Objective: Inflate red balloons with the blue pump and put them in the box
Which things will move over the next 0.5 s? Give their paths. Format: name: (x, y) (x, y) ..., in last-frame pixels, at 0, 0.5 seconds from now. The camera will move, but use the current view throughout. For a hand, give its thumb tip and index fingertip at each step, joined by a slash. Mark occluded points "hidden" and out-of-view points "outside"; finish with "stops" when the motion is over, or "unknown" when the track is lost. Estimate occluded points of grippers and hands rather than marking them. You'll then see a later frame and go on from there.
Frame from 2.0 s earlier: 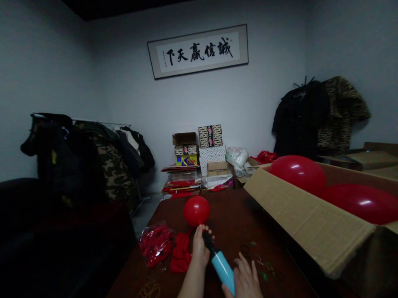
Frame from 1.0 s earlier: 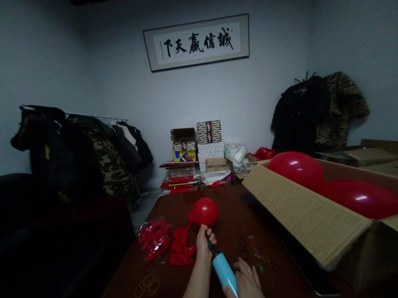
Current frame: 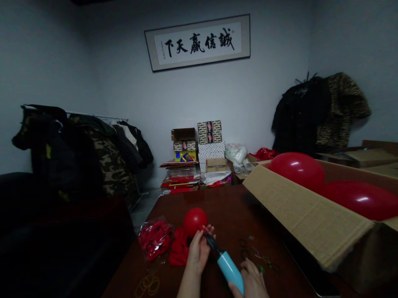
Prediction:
red balloon: (195, 222) (202, 215)

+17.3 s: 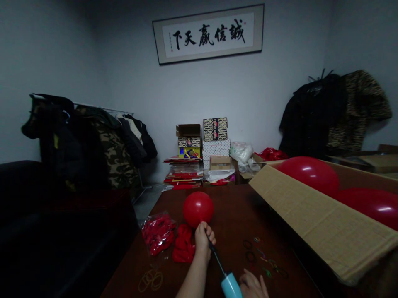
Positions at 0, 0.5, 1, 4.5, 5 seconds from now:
red balloon: (198, 209) (189, 202) (200, 207) (202, 215) (201, 216)
blue hand pump: (229, 284) (237, 294) (232, 274) (225, 286) (226, 286)
left hand: (205, 220)/(205, 228) (200, 216)/(199, 223) (212, 223)/(213, 231) (211, 237)/(211, 247) (210, 237)/(211, 247)

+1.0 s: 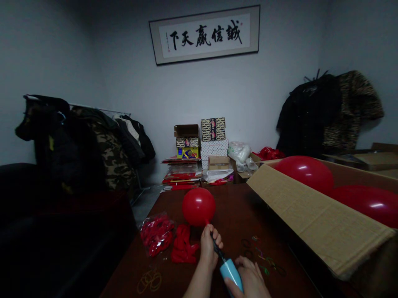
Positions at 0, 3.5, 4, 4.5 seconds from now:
red balloon: (198, 207) (200, 215) stops
blue hand pump: (229, 272) (223, 284) stops
left hand: (210, 223)/(211, 231) (209, 237)/(209, 246) stops
right hand: (228, 280)/(232, 276) (224, 291)/(227, 284) unknown

